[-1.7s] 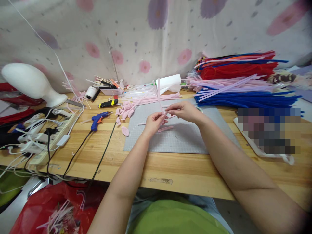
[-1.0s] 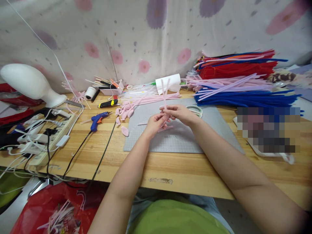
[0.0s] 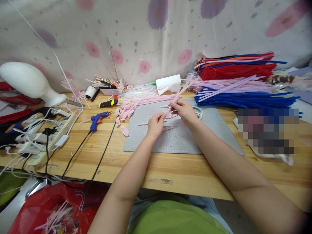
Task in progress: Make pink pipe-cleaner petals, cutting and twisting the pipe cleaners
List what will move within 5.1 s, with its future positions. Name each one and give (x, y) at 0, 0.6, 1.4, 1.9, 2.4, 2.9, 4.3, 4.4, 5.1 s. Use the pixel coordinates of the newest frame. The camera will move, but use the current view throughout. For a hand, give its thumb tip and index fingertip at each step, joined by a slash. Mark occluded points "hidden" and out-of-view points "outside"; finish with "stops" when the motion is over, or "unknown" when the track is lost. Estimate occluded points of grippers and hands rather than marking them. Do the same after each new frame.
folded pink pipe-cleaner bunch: (172, 106) (168, 107) (169, 106) (172, 105) (173, 106) (172, 106) (169, 108) (170, 108) (152, 109)
left hand: (166, 114)/(168, 115) (171, 115)/(169, 115) (168, 115)/(168, 116) (170, 113)/(171, 118) (171, 115)/(174, 117) (171, 116)/(174, 119) (171, 113)/(173, 117) (171, 114)/(172, 118) (155, 109)/(157, 110)
right hand: (169, 101)/(170, 106) (165, 108)/(166, 111) (166, 107)/(165, 109) (169, 103)/(172, 106) (170, 103)/(174, 106) (170, 104)/(172, 105) (166, 108)/(168, 110) (166, 107)/(169, 109) (156, 120)/(158, 120)

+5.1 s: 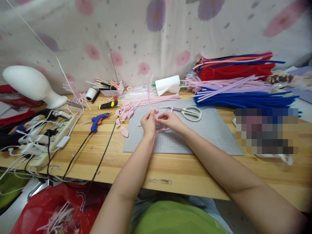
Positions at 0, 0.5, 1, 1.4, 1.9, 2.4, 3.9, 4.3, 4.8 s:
folded pink pipe-cleaner bunch: (151, 110) (150, 110) (149, 110) (155, 109) (164, 108) (170, 105) (151, 113) (159, 112) (162, 110)
left hand: (154, 110)/(156, 111) (153, 109)/(155, 111) (151, 108)/(154, 110) (158, 110)/(162, 111) (166, 114)/(168, 118) (168, 118)/(169, 122) (154, 111)/(155, 113) (162, 114)/(162, 115) (164, 114)/(165, 116)
right hand: (155, 121)/(158, 121) (155, 122)/(155, 122) (152, 122)/(154, 124) (155, 121)/(157, 123) (162, 112)/(163, 115) (167, 104)/(171, 108) (168, 121)/(169, 120) (165, 111)/(168, 109) (163, 110)/(168, 106)

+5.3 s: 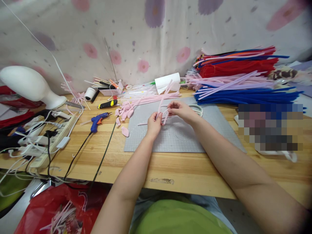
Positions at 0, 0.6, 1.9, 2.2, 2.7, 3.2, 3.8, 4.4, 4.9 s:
folded pink pipe-cleaner bunch: (160, 110) (165, 106) (164, 110) (163, 108) (171, 107) (171, 107) (169, 106) (171, 107) (174, 105)
left hand: (163, 112)/(163, 116) (165, 112)/(167, 115) (166, 115)/(167, 112) (165, 114)/(162, 109) (165, 114)/(165, 112) (166, 115)/(166, 111) (166, 113)/(159, 108) (166, 113)/(169, 115) (166, 115)/(167, 118)
right hand: (167, 111)/(169, 108) (178, 100)/(180, 97) (171, 114)/(163, 110) (173, 114)/(163, 109) (182, 101)/(181, 99) (182, 100)/(180, 97) (171, 109)/(169, 105) (166, 106)/(166, 109) (175, 96)/(174, 101)

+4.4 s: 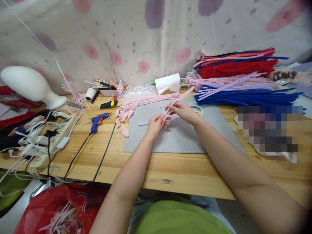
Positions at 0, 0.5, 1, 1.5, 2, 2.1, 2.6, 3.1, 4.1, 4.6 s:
folded pink pipe-cleaner bunch: (171, 108) (174, 106) (163, 112) (154, 115) (153, 114) (152, 114) (150, 112) (155, 110) (153, 111) (151, 111)
left hand: (166, 114)/(169, 115) (166, 116)/(167, 118) (166, 115)/(167, 118) (158, 111)/(160, 113) (154, 111)/(157, 113) (153, 111)/(157, 113) (152, 109)/(155, 111) (157, 109)/(162, 110) (158, 111)/(160, 112) (156, 109)/(158, 112)
right hand: (166, 106)/(166, 110) (175, 97)/(174, 102) (162, 110)/(163, 107) (158, 117)/(160, 119) (159, 118)/(159, 119) (159, 118)/(159, 119) (159, 117)/(160, 119) (158, 116)/(159, 121) (158, 115)/(159, 121) (160, 121)/(163, 123)

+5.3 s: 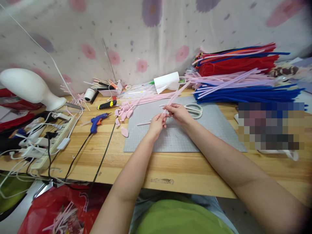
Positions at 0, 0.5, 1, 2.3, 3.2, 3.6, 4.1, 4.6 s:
left hand: (165, 112)/(169, 116) (166, 111)/(170, 115) (168, 113)/(171, 117) (171, 117)/(171, 119) (166, 118)/(170, 118) (164, 113)/(167, 116) stops
right hand: (165, 106)/(164, 109) (166, 104)/(165, 106) (164, 107)/(167, 109) (162, 110)/(164, 112) (162, 112)/(165, 114) (162, 112)/(164, 114) (163, 107)/(167, 110) (162, 106)/(167, 110)

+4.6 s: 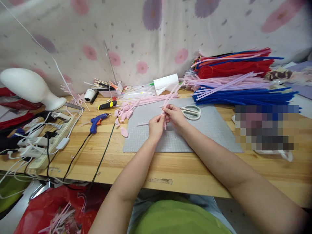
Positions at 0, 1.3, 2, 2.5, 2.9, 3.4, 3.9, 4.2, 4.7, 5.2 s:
folded pink pipe-cleaner bunch: (164, 108) (164, 107) (162, 108) (163, 111) (162, 110) (161, 109) (155, 112) (158, 112) (160, 115) (155, 109)
left hand: (166, 114)/(168, 115) (165, 111)/(167, 115) (162, 112)/(164, 117) (160, 117)/(160, 117) (161, 117)/(161, 117) (161, 116)/(161, 121) (155, 112)/(158, 114) (158, 115)/(159, 116) (162, 115)/(163, 119) (157, 110)/(158, 109)
right hand: (161, 107)/(166, 111) (161, 108)/(166, 111) (161, 106)/(164, 111) (161, 115)/(161, 115) (161, 113)/(163, 115) (161, 112)/(162, 115) (164, 105)/(166, 97) (159, 111)/(160, 112) (158, 111)/(160, 112) (154, 107)/(156, 107)

